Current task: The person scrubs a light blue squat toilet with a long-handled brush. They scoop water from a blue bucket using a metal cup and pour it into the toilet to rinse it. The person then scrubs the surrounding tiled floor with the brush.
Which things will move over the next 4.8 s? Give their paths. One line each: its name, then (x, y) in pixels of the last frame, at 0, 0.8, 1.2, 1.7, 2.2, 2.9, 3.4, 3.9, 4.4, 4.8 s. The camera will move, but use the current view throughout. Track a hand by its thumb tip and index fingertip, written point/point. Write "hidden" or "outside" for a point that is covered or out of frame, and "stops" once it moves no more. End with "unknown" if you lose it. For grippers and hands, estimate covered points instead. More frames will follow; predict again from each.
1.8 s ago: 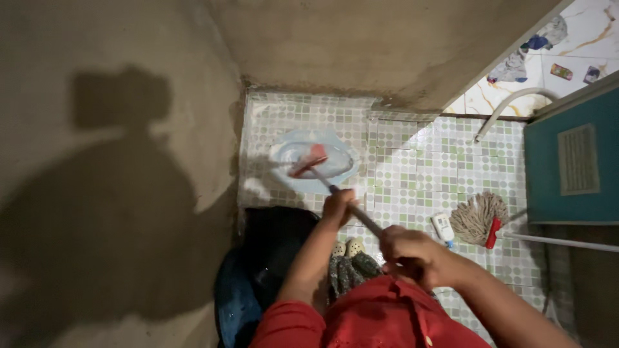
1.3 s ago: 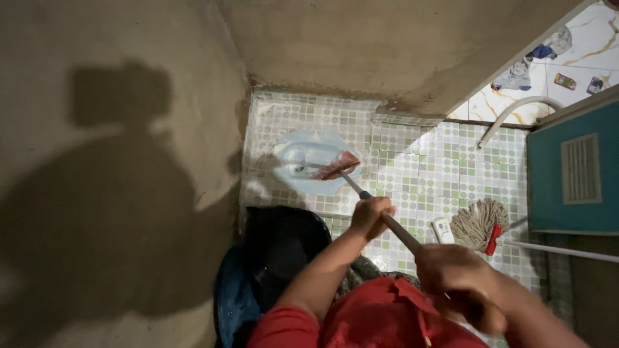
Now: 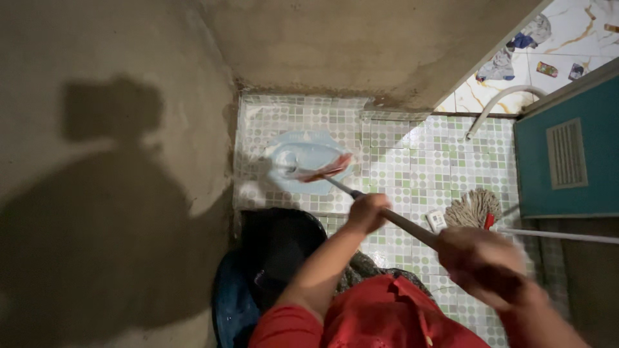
long-handled scrub brush with red grip: (389, 215) (349, 205) (388, 213) (385, 204) (337, 190) (296, 190) (305, 165) (320, 179) (326, 148) (327, 150)
left hand: (390, 206)/(387, 210) (350, 190)/(344, 195) (392, 199)/(383, 203) (384, 198)/(380, 197) (337, 180)/(335, 181) (299, 168)/(293, 177) (303, 143)/(298, 154) (314, 160)/(308, 169) (322, 147)/(314, 148) (320, 145)/(317, 150)
right hand: (515, 285)/(466, 280) (450, 275)/(431, 269) (537, 286)/(495, 284) (558, 261)/(485, 260) (428, 243)/(413, 238) (345, 249)/(359, 241) (358, 220)/(361, 217) (428, 192)/(416, 201) (415, 158)/(402, 164) (389, 160)/(390, 159)

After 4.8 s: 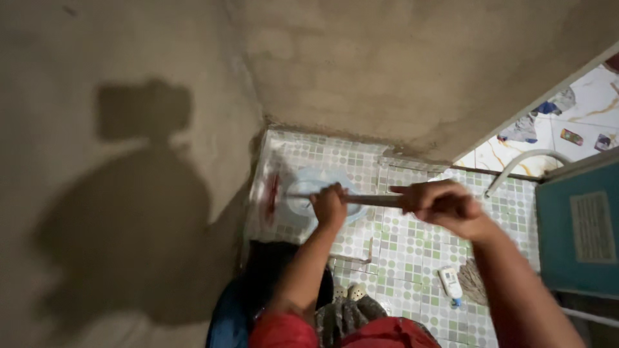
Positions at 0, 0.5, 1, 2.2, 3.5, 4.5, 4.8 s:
long-handled scrub brush with red grip: (354, 199) (363, 201) (390, 205) (432, 231) (452, 283) (453, 273) (492, 301)
left hand: (346, 191)/(342, 196) (355, 194)/(346, 199) (382, 196)/(380, 192) (431, 224)/(422, 226) (433, 281)/(433, 277) (442, 269)/(437, 262) (477, 295)/(462, 287)
right hand: (418, 221)/(418, 220) (423, 214)/(429, 216) (446, 246)/(448, 249) (473, 285)/(474, 294) outside outside outside

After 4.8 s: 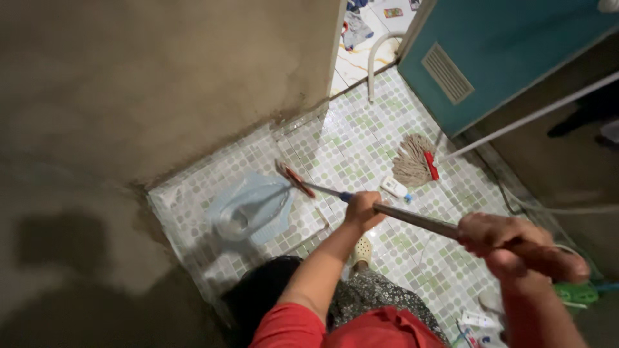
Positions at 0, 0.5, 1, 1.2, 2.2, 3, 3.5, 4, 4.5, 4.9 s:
long-handled scrub brush with red grip: (389, 211) (354, 166) (388, 131) (369, 126) (362, 112) (333, 175) (313, 206) (295, 214) (266, 259) outside
left hand: (388, 203)/(376, 207) (350, 167)/(345, 167) (376, 142)/(375, 145) (360, 133)/(358, 136) (352, 117)/(350, 119) (332, 164)/(329, 171) (318, 183)/(312, 191) (297, 187)/(296, 197) (255, 225)/(254, 222) (226, 325)/(213, 319)
right hand: (494, 250)/(490, 255) (404, 182)/(410, 180) (459, 105)/(463, 103) (434, 115)/(433, 113) (415, 106)/(418, 99) (394, 195)/(389, 180) (377, 266)/(374, 241) (333, 248)/(338, 237) outside/(264, 335) outside

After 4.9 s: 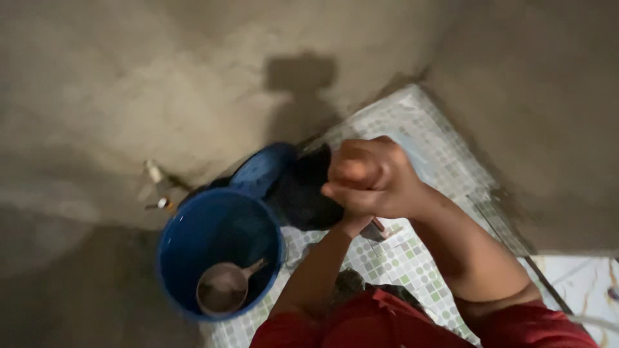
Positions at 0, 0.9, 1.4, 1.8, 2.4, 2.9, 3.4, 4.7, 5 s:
long-handled scrub brush with red grip: (360, 184) outside (200, 332) (198, 307) (181, 284) (187, 274) (205, 262) (441, 179) (467, 148)
metal cup with handle: (223, 288) (223, 288) (223, 288) (223, 288) (223, 288) (179, 225) (206, 243) (506, 239) (544, 212)
left hand: (376, 177)/(380, 168) (230, 260)/(226, 256) (225, 269)/(220, 266) (226, 266)/(221, 263) (219, 255)/(211, 254) (218, 253)/(207, 249) (234, 257)/(231, 250) (446, 200)/(439, 201) (477, 163)/(472, 169)
right hand: (330, 191)/(341, 182) outside outside (169, 269)/(161, 295) (223, 239)/(225, 221) (217, 229)/(225, 231) (224, 250)/(224, 251) (490, 245)/(481, 249) (515, 201)/(522, 192)

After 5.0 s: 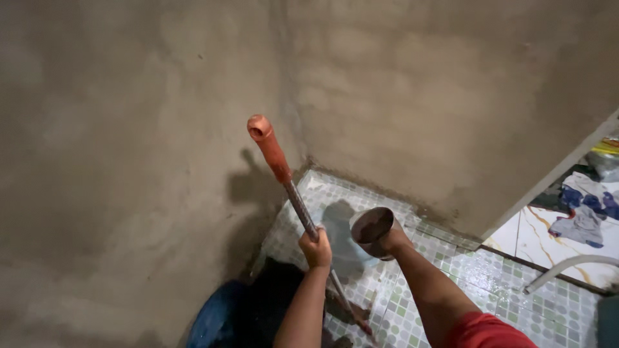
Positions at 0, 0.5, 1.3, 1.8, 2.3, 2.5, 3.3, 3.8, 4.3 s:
long-handled scrub brush with red grip: (308, 222) (285, 197) (266, 193) (263, 191) (272, 187) (271, 194) (282, 182) (270, 206) (239, 274)
metal cup with handle: (375, 233) (338, 201) (352, 199) (321, 173) (372, 187) (387, 170) (347, 128) (308, 192) (264, 247)
left hand: (320, 228)/(322, 233) (298, 201)/(298, 208) (281, 197)/(279, 206) (279, 194)/(278, 202) (288, 194)/(286, 200) (290, 197)/(287, 200) (298, 188)/(293, 197) (290, 204)/(291, 215) (261, 262)/(260, 265)
right hand: (367, 231)/(368, 221) (338, 212)/(341, 205) (353, 205)/(359, 202) (327, 181)/(331, 179) (375, 188)/(375, 183) (380, 177)/(381, 171) (358, 159)/(356, 155) (323, 211)/(323, 203) (291, 257)/(290, 245)

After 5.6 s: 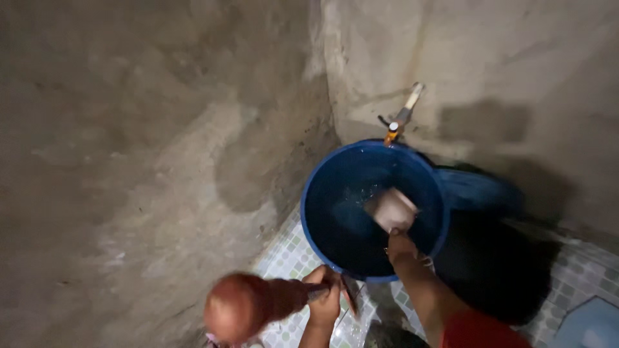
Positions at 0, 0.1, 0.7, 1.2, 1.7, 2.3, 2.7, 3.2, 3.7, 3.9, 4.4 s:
long-handled scrub brush with red grip: (308, 290) (307, 297) (344, 287) (481, 297) outside outside outside outside outside outside outside
metal cup with handle: (392, 210) (379, 221) (417, 262) (522, 311) outside outside outside outside outside outside outside
left hand: (336, 277)/(335, 283) (330, 276)/(328, 280) (366, 293)/(366, 293) (496, 323)/(483, 328) outside outside outside outside outside outside outside
right hand: (387, 238)/(396, 229) (378, 241)/(387, 234) (419, 285)/(423, 280) (527, 345)/(522, 345) outside outside outside outside outside outside outside

